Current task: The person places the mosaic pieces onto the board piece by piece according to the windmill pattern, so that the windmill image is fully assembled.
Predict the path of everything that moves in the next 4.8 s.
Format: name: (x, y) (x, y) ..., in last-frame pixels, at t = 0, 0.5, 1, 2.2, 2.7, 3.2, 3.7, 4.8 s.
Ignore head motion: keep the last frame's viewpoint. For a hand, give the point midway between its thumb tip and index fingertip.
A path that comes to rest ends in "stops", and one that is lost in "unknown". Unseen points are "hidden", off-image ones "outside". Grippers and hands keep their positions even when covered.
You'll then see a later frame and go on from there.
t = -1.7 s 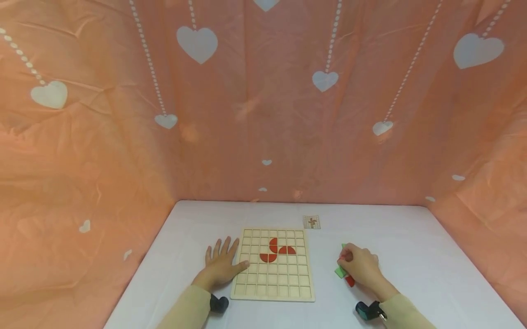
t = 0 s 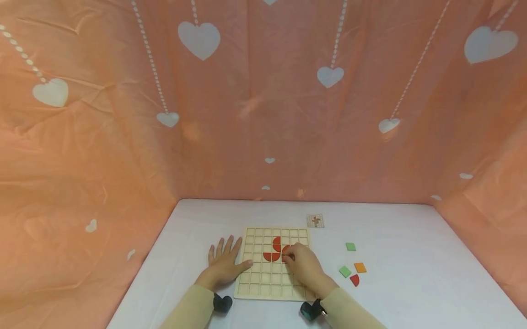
red quarter-circle mosaic piece: (355, 280) (355, 280) hidden (355, 280) (358, 279) (360, 280) (358, 280) (297, 265)
right hand: (279, 259) (290, 254) (337, 269) (349, 283) (351, 283) (350, 283) (348, 284) (293, 264)

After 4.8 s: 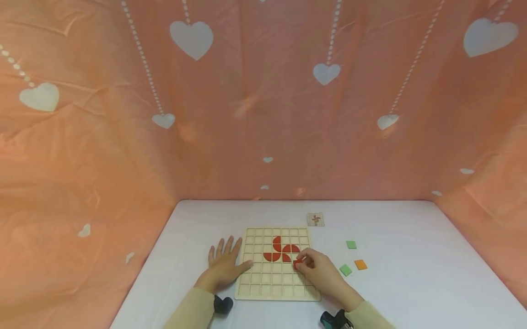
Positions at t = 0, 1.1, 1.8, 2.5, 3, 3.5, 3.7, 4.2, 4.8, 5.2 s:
red quarter-circle mosaic piece: (297, 264) (287, 267) stops
green square mosaic piece: (351, 245) (351, 245) (351, 245) (351, 245) (351, 245) (353, 245) (353, 246) (330, 246) (286, 260) (277, 265)
right hand: (293, 264) (285, 264) (283, 263) (336, 252) (349, 246) (351, 248) (353, 247) (332, 246) (286, 259) (274, 263)

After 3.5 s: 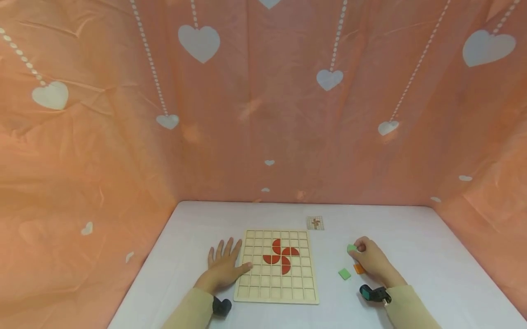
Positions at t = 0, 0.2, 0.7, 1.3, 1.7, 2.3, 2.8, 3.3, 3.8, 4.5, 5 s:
green square mosaic piece: (352, 249) (352, 249) (329, 249) (285, 262) (276, 267) stops
right hand: (350, 252) (352, 251) (331, 249) (285, 261) (274, 264) (272, 269) (272, 270) (309, 256) (356, 261) (357, 265) (357, 267)

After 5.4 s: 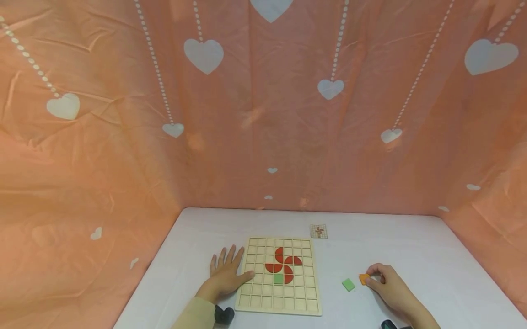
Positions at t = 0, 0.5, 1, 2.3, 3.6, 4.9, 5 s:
orange square mosaic piece: (364, 279) (364, 270) (313, 278) (278, 289) stops
right hand: (361, 277) (363, 272) (313, 276) (277, 289) (297, 274) (348, 283) (348, 283)

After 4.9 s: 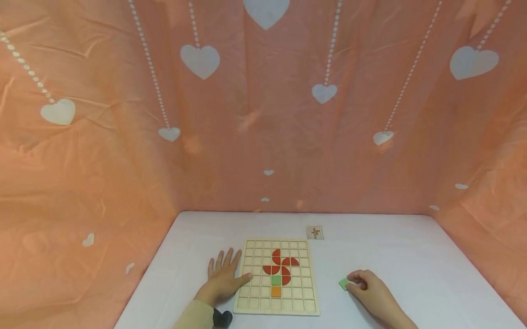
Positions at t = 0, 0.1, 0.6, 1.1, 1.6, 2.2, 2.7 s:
green square mosaic piece: (343, 283) (344, 284) (343, 282) (344, 281) (340, 284) (283, 297) (276, 303)
right hand: (344, 282) (344, 282) (341, 281) (341, 283) (338, 285) (280, 297) (273, 302)

